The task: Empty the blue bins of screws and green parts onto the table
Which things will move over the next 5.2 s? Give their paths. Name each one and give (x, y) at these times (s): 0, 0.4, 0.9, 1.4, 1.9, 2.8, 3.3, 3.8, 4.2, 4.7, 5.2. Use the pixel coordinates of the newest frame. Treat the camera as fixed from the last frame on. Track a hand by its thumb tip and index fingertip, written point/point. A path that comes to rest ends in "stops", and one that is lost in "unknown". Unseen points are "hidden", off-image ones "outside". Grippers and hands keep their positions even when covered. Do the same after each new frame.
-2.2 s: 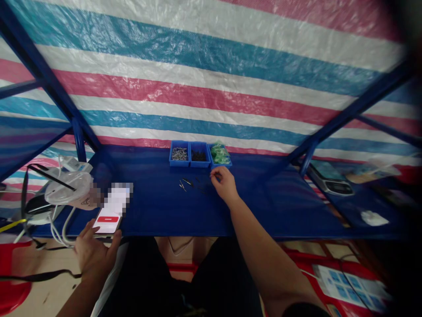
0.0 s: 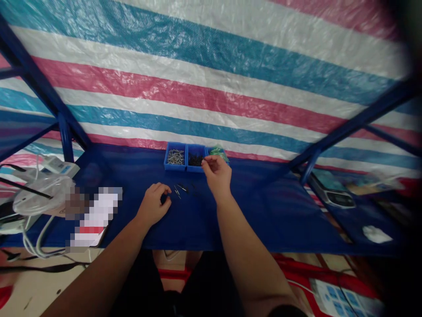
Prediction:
left hand: (167, 197)/(171, 193) (171, 197)/(174, 193) (174, 187)/(178, 185) (175, 186)/(177, 186) (175, 176)/(178, 171) (182, 175)/(182, 177) (182, 183)/(182, 181) (187, 174)/(187, 175) (181, 178)/(184, 176) (181, 176)/(182, 178) (180, 163)/(174, 154)
right hand: (202, 162)/(203, 158) (199, 181)/(200, 177) (197, 187)/(194, 187) (195, 170)/(194, 170) (200, 197)/(195, 193) (193, 173)/(193, 166) (197, 167)/(203, 158) (187, 174)/(187, 173) (196, 167)/(199, 160) (191, 194)/(189, 186) (195, 189)/(191, 186)

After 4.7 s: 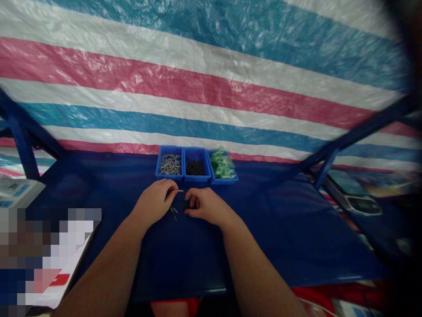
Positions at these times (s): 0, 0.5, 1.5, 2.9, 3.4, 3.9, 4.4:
blue plastic bin: (170, 164) (170, 164) (170, 164) (170, 164) (170, 164) (171, 163) (164, 187)
blue plastic bin: (196, 165) (196, 165) (196, 165) (196, 165) (196, 165) (196, 164) (196, 176)
bunch of silver screws: (170, 165) (170, 165) (170, 165) (170, 165) (170, 165) (171, 164) (164, 188)
bunch of black screws: (195, 167) (195, 167) (195, 167) (195, 167) (195, 167) (195, 166) (196, 181)
left hand: (175, 190)/(178, 192) (174, 175)/(166, 161) (169, 199)/(172, 201) (167, 212)/(173, 211) (172, 177)/(167, 177) (166, 176)/(165, 175) (158, 201)/(148, 182)
right hand: (189, 212)/(186, 202) (194, 206)/(189, 201) (187, 202)/(182, 202) (198, 177)/(196, 174) (196, 181)/(194, 181) (192, 186)/(196, 175) (193, 197)/(201, 190)

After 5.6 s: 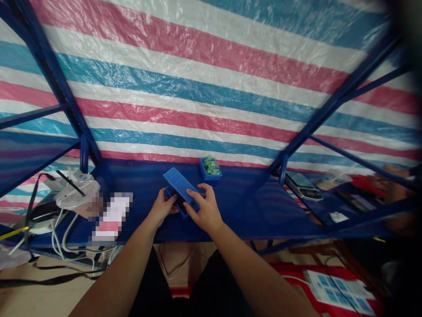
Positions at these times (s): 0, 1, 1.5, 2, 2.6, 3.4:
blue plastic bin: (177, 202) (189, 198) (190, 198) (185, 189) (174, 186) (179, 191)
blue plastic bin: (181, 185) (228, 192) (231, 195) stops
bunch of silver screws: hidden (189, 199) (190, 199) (185, 190) (175, 186) (179, 191)
left hand: (177, 194)/(171, 188) (167, 187)/(168, 187) (179, 179)/(180, 178) (176, 183)/(172, 184) (164, 187)/(158, 189) (166, 194)/(164, 194)
right hand: (187, 203)/(188, 190) (237, 199)/(242, 203) (239, 204)/(250, 204) (197, 202)/(198, 195) (191, 198)/(196, 185) (197, 198)/(198, 186)

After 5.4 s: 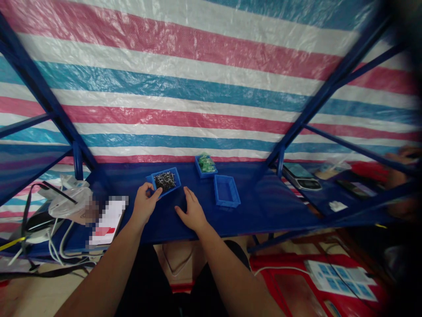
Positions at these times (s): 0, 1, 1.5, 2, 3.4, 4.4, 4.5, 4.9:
blue plastic bin: hidden (175, 182) (176, 182) (174, 183) (158, 168) (162, 169) stops
bunch of silver screws: hidden (181, 184) hidden hidden (174, 192) (177, 194) stops
right hand: (177, 206)/(184, 187) (176, 188)/(186, 180) (176, 190)/(187, 182) (176, 191)/(187, 183) (181, 191)/(184, 183) (188, 177)/(187, 170) (183, 176)/(182, 171) (180, 182)/(177, 179)

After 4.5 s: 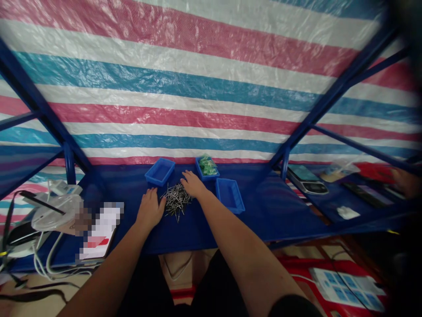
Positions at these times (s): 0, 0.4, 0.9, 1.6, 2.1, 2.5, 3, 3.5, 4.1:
blue plastic bin: (229, 195) (229, 195) (229, 195) (228, 194) (230, 197) (230, 198) (198, 174) (187, 168) (178, 169)
bunch of silver screws: (176, 200) (177, 199) (177, 204) (182, 211) (182, 211) (181, 211) (182, 208) (180, 208) (179, 206)
left hand: (165, 198)/(160, 189) (176, 199)/(173, 187) (180, 201)/(177, 188) (192, 197)/(187, 185) (198, 202)/(196, 190) (203, 203)/(200, 198) (186, 188)/(182, 187) (180, 192)/(180, 190) (161, 182)/(165, 177)
right hand: (182, 179)/(181, 173) (179, 185)/(176, 183) (179, 195)/(176, 190) (224, 212)/(225, 201) (230, 215)/(230, 209) (232, 216)/(232, 210) (206, 191)/(205, 186) (183, 178)/(183, 174) (184, 182)/(179, 175)

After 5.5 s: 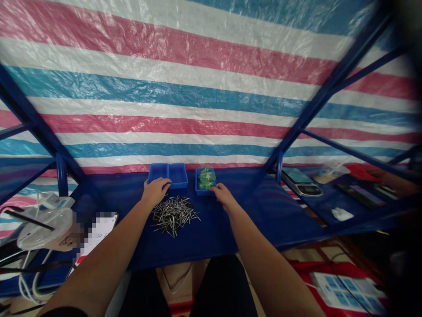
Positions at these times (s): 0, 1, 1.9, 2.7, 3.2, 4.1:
blue plastic bin: (205, 182) hidden (204, 193) (215, 174) (202, 167) (194, 174)
green parts in small bags: (206, 178) hidden (198, 208) (203, 211) stops
left hand: (169, 184)/(172, 182) (182, 230)/(176, 206) (183, 232)/(176, 207) (182, 230)/(177, 208) (180, 227)/(177, 208) (180, 227)/(176, 208)

